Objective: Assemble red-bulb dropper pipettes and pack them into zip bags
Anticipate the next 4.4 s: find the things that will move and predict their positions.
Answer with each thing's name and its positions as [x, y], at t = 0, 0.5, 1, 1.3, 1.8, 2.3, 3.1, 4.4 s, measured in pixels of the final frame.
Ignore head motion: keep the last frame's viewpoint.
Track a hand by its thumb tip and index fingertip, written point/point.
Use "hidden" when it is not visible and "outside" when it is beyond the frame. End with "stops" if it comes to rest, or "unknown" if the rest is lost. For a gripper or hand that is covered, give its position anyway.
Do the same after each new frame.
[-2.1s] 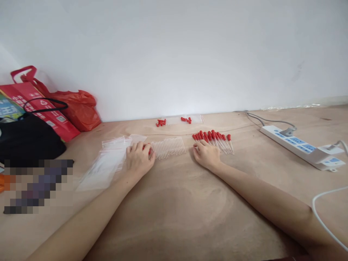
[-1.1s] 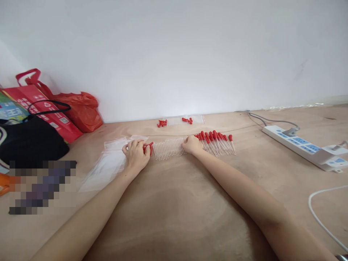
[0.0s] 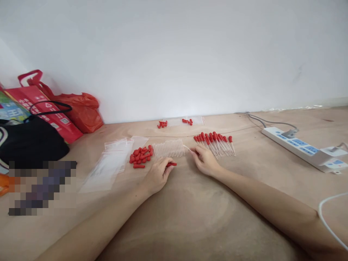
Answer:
red rubber bulb: [172, 164] [176, 166] [176, 170] [177, 171] [177, 170] [203, 134] [201, 136] hidden
clear glass pipette tube: [189, 149] [185, 165] [185, 168] [185, 171] [184, 170] [207, 142] hidden hidden
left hand: [172, 166]/[174, 165] [176, 167]/[180, 166] [180, 170]/[180, 172] [181, 172]/[181, 174] [181, 171]/[181, 172] [174, 166]/[175, 158] [173, 166]/[174, 158] [153, 153]/[151, 153]
right hand: [193, 153]/[188, 152] [193, 166]/[188, 165] [191, 169]/[186, 168] [190, 170]/[188, 173] [186, 171]/[187, 173] [206, 140]/[205, 139] [200, 140]/[201, 140] [185, 146]/[185, 140]

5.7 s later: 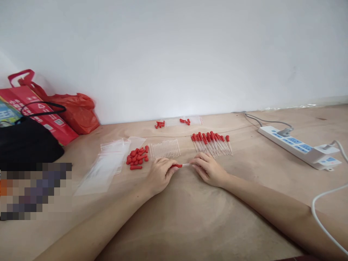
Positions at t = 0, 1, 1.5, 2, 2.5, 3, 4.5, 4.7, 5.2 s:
red rubber bulb: [178, 166] [178, 172] [177, 175] [177, 175] [201, 134] [206, 135] hidden hidden hidden
clear glass pipette tube: [187, 165] [186, 170] [185, 174] [184, 174] [207, 142] hidden hidden hidden hidden
red rubber bulb: hidden hidden hidden hidden hidden hidden [170, 162] [176, 164] [176, 167]
clear glass pipette tube: hidden hidden hidden hidden hidden hidden [187, 145] [192, 159] [186, 166]
left hand: [178, 167]/[179, 168] [179, 172]/[181, 175] [181, 176]/[181, 179] [181, 174]/[181, 177] [172, 166]/[172, 156] [173, 168]/[172, 168] [170, 163]/[172, 160] [175, 165]/[178, 166] [178, 168]/[178, 170]
right hand: [194, 167]/[190, 165] [195, 170]/[186, 170] [192, 173]/[188, 176] [186, 174]/[185, 176] [207, 145]/[203, 141] [211, 142]/[210, 141] [192, 151]/[186, 148] [200, 162]/[194, 160] [194, 167]/[188, 165]

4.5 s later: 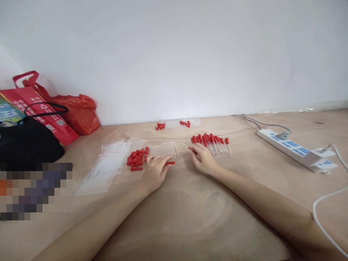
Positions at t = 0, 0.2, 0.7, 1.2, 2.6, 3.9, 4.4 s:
red rubber bulb: [170, 163] [176, 165] [176, 168] [178, 172] [175, 173] hidden hidden
clear glass pipette tube: [187, 147] [192, 160] [186, 168] [185, 171] [184, 172] hidden hidden
left hand: [170, 164]/[172, 162] [175, 167]/[178, 167] [178, 169]/[178, 171] [179, 172]/[180, 175] [179, 173]/[179, 175] [152, 152]/[150, 151] [144, 150]/[141, 152]
right hand: [191, 153]/[186, 150] [199, 164]/[194, 162] [193, 169]/[188, 167] [192, 172]/[187, 171] [186, 173]/[186, 175] [194, 147]/[194, 147] [177, 148]/[180, 150]

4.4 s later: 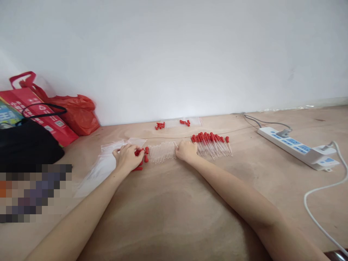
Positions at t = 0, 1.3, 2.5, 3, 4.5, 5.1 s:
red rubber bulb: [138, 152] [177, 165] [179, 172] [178, 172] hidden hidden
clear glass pipette tube: [176, 149] [191, 162] [187, 171] [186, 171] hidden hidden
red rubber bulb: hidden hidden hidden hidden [137, 151] [145, 144]
left hand: [144, 150]/[141, 152] [178, 167]/[178, 167] [181, 172]/[181, 175] [180, 172]/[181, 174] [144, 146]/[141, 147] [146, 146]/[145, 146]
right hand: [177, 148]/[180, 150] [198, 165]/[195, 165] [195, 170]/[191, 172] [190, 171]/[189, 174] [176, 149]/[178, 146] [175, 148]/[177, 146]

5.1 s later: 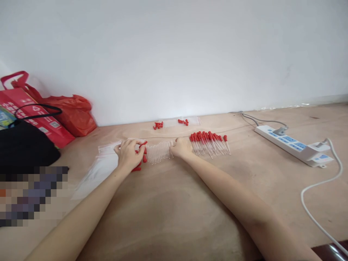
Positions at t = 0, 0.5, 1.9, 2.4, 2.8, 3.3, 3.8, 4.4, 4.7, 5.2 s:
red rubber bulb: [143, 144] [178, 167] [179, 172] [177, 174] [177, 174] [178, 164] [201, 136] hidden hidden hidden
clear glass pipette tube: [171, 149] [194, 159] [186, 171] [185, 173] [185, 174] [186, 165] hidden hidden hidden hidden
left hand: [144, 146]/[143, 146] [179, 169]/[182, 169] [180, 171]/[181, 175] [181, 174]/[180, 176] [181, 174]/[180, 177] [177, 169]/[178, 161] [168, 163]/[168, 161] [154, 149]/[152, 152] [146, 145]/[139, 150] [148, 139]/[146, 141]
right hand: [173, 148]/[175, 145] [200, 161]/[195, 160] [192, 170]/[187, 170] [190, 172]/[188, 174] [187, 173]/[187, 176] [191, 166]/[189, 166] [202, 141]/[202, 138] [179, 147]/[181, 148] [171, 147]/[174, 150] [170, 150]/[172, 151]

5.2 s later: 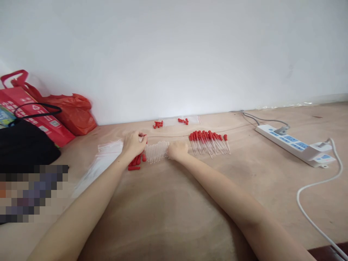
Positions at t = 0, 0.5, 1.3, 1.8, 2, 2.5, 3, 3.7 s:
red rubber bulb: [145, 137] [171, 168] [172, 165] [174, 168] [174, 170] [175, 173] [175, 175] [185, 139]
clear glass pipette tube: [169, 149] [188, 161] [184, 164] [182, 168] [182, 169] [183, 172] [182, 174] [191, 145]
left hand: [148, 138]/[145, 140] [171, 172]/[171, 174] [172, 166]/[176, 164] [176, 169]/[177, 171] [176, 170]/[178, 173] [177, 173]/[178, 176] [179, 175]/[180, 178] [167, 166]/[165, 161]
right hand: [170, 149]/[172, 150] [195, 165]/[196, 164] [189, 164]/[190, 167] [186, 168]/[190, 169] [186, 169]/[190, 171] [187, 171]/[190, 173] [184, 172]/[186, 177] [191, 149]/[189, 149]

